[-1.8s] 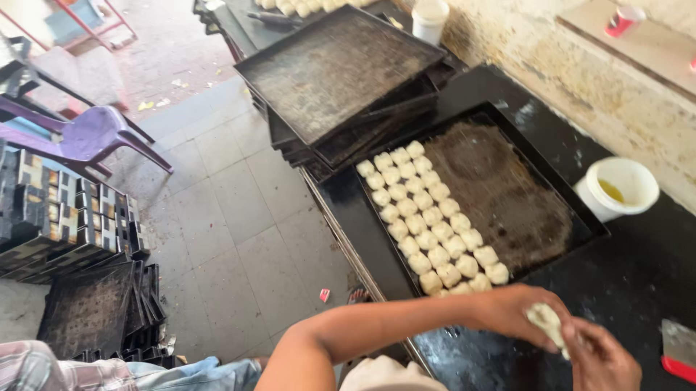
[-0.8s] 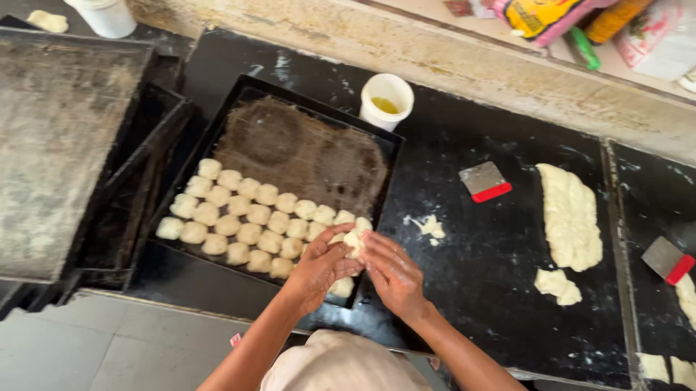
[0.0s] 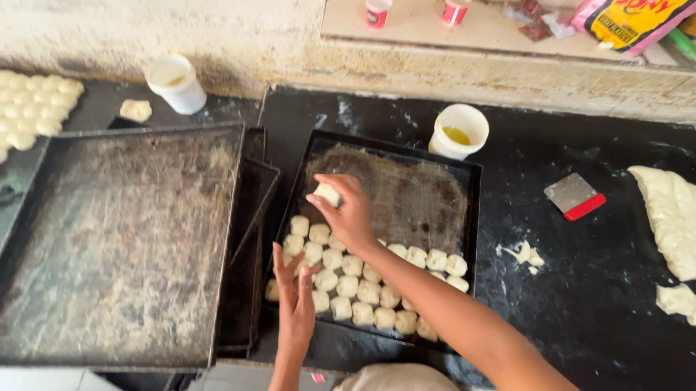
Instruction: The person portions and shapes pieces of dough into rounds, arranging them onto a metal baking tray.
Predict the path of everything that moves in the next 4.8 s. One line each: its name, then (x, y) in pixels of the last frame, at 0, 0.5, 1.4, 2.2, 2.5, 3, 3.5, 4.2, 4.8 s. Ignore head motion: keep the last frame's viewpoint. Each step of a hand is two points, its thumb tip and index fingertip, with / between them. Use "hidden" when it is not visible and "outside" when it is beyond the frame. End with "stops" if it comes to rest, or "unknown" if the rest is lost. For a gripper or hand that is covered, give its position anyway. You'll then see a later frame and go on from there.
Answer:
dough piece: (327, 194) (297, 212) (240, 244) stops
dough piece: (675, 300) (675, 300) (613, 367) (477, 328) (442, 306) (512, 325) (516, 320) (498, 332) (463, 361)
left hand: (307, 269)/(284, 244) (308, 212)/(282, 182) (563, 363)/(565, 334) (490, 354)/(494, 350) (445, 319)/(451, 306) (539, 380)/(542, 349) (531, 335)/(532, 316) (521, 344)/(514, 325) (465, 375)/(454, 341)
right hand: (313, 207)/(315, 181) (439, 265)/(431, 256) outside/(618, 376) (471, 318)/(471, 311) (480, 306)/(476, 296) (507, 293)/(483, 289) (529, 333)/(540, 307) outside/(595, 366) outside

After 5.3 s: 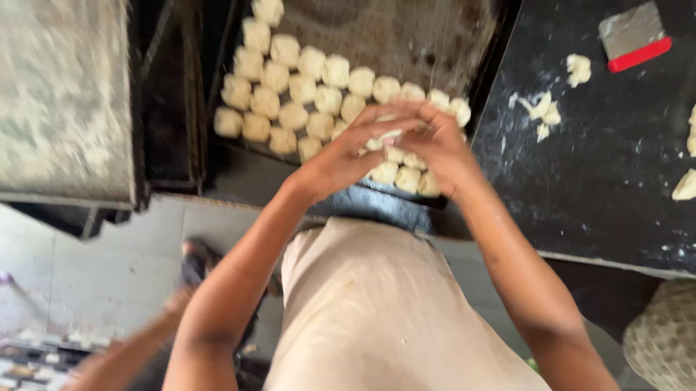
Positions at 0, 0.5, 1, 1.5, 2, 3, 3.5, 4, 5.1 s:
dough piece: (384, 139) (295, 3) (342, 29) stops
dough piece: (685, 186) (685, 186) (685, 186) (685, 186) (685, 186) outside (564, 174) (517, 188) (544, 169)
small dough scrap: (544, 111) (544, 111) (544, 111) (544, 111) (648, 176) (673, 149) (665, 140) (640, 147) (640, 147)
left hand: (377, 159)/(408, 127) (244, 98)/(203, 62) (306, 49)/(309, 8) (434, 143)/(445, 114) (505, 211)/(509, 181) (548, 201)/(563, 183) (634, 206)/(639, 170) (565, 204)/(565, 192) (575, 183)/(580, 172)
right hand: (391, 137)/(387, 107) (305, 27)/outside (340, 14)/outside (548, 210)/(547, 206) (577, 172)/(577, 164) outside (652, 155)/(668, 145) (653, 243)/(657, 221) (607, 218)/(602, 210)

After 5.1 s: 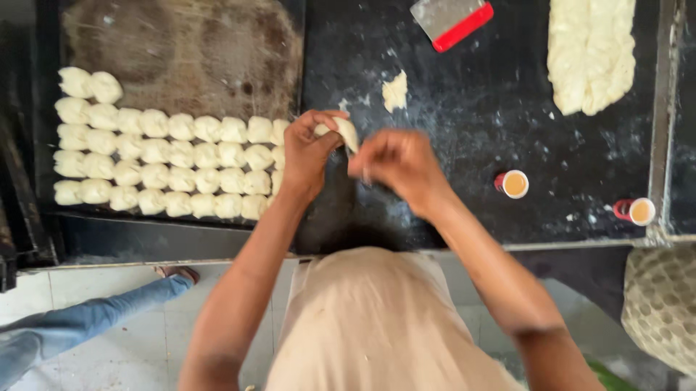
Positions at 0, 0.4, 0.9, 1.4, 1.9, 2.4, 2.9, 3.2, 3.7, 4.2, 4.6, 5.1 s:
dough piece: (340, 131) (324, 137) (273, 146) (168, 164) (141, 80) stops
small dough scrap: (395, 92) (395, 92) (395, 92) (395, 92) (395, 92) (403, 65) (490, 27) stops
small red paper cup of tea: (512, 184) (512, 184) (512, 184) (512, 184) (512, 184) (512, 184) (512, 184) (512, 184) (541, 158) (294, 160) (117, 266) (121, 256)
left hand: (342, 136)/(336, 124) (321, 146)/(312, 133) (243, 184)/(251, 149) (33, 185)/(40, 142) (87, 159)/(70, 129) (212, 171)/(193, 138) (227, 162)/(180, 134) (236, 166)/(188, 139) (230, 175)/(178, 149) (239, 197)/(211, 174) (207, 310)/(189, 299) (210, 308)/(191, 298)
right hand: (358, 161)/(361, 154) (352, 158)/(358, 122) (257, 187)/(246, 178) (75, 188)/(47, 169) (180, 112)/(181, 86) (384, 77)/(404, 34) (541, 100)/(549, 85) (528, 179)/(616, 170) (519, 163)/(588, 142) (284, 181)/(287, 127) (116, 293)/(83, 269) (122, 275)/(84, 251)

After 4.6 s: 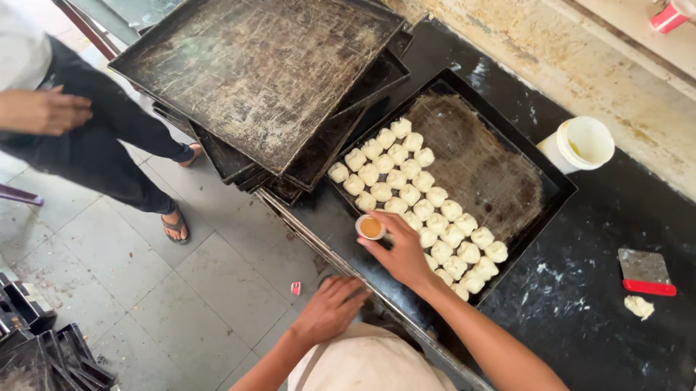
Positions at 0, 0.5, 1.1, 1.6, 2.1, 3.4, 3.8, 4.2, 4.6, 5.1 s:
small red paper cup of tea: (371, 227) (333, 212) (391, 281) stops
metal dough scraper with red handle: (646, 272) (646, 272) (646, 272) (646, 272) (646, 272) (646, 272) (646, 272) (646, 272) (680, 334) (597, 386)
left hand: (356, 307)/(368, 289) (348, 305)/(353, 287) (445, 313)/(460, 306) outside outside outside/(591, 376) outside/(578, 390) outside outside outside/(573, 372)
right hand: (362, 241)/(370, 211) (326, 223)/(334, 191) (554, 327)/(567, 322) outside outside outside outside outside outside outside

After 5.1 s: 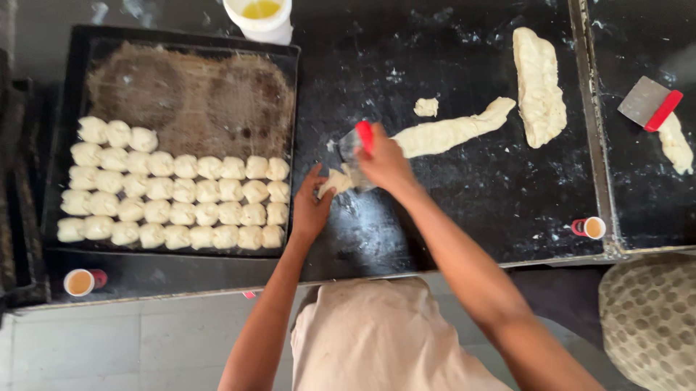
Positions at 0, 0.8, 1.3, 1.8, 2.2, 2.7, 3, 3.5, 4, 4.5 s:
metal dough scraper with red handle: (357, 143) (376, 136) (404, 132) (440, 121) (478, 98) (534, 84) (511, 77) stops
long dough strip: (422, 139) (456, 123) stops
dough piece: hidden (334, 188) (334, 188) (323, 179) (370, 142) (393, 142) (443, 140) (406, 151) (377, 136) (242, 163)
left hand: (334, 188)/(316, 161) outside (441, 355)/(448, 279) (315, 183)/(317, 172) (360, 151)/(359, 133) (384, 146)/(382, 129) (435, 151)/(430, 115) (403, 156)/(407, 133) (359, 141)/(356, 135) (240, 170)/(231, 163)
right hand: (354, 147)/(367, 130) (380, 155)/(393, 140) (404, 126)/(420, 107) (446, 109)/(462, 99) (485, 99)/(504, 86) (547, 57)/(557, 48) (454, 146)/(440, 122) (425, 155)/(419, 134) (430, 156)/(428, 151) (416, 122)/(408, 111)

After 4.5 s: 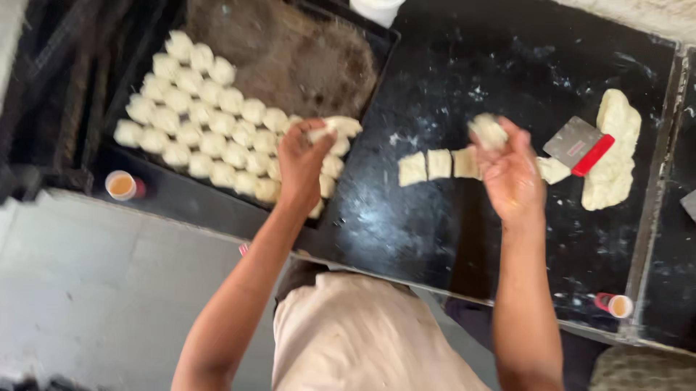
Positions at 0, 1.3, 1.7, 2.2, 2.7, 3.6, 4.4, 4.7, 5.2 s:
dough piece: (335, 129) (230, 64) (241, 81) (252, 100) stops
dough piece: (412, 168) (412, 168) (412, 168) (414, 149) (408, 165) (371, 169) (258, 100) (270, 117) (270, 117)
dough piece: (439, 164) (439, 164) (439, 164) (439, 164) (439, 164) (439, 164) (439, 164) (439, 164) (427, 182)
left hand: (333, 134)/(326, 125) (150, 72)/(115, 35) (275, 91)/(264, 45) (427, 165)/(436, 146) (419, 179)/(427, 159) (373, 181)/(363, 141) (176, 123)/(170, 91) (262, 122)/(252, 98) (400, 193)/(423, 166)
right hand: (506, 152)/(499, 139) (221, 74)/(225, 46) (371, 175)/(373, 160) (443, 183)/(449, 154) (466, 197)/(458, 174) (396, 183)/(392, 169) (265, 110)/(257, 87) (333, 91)/(328, 78) (446, 193)/(446, 175)

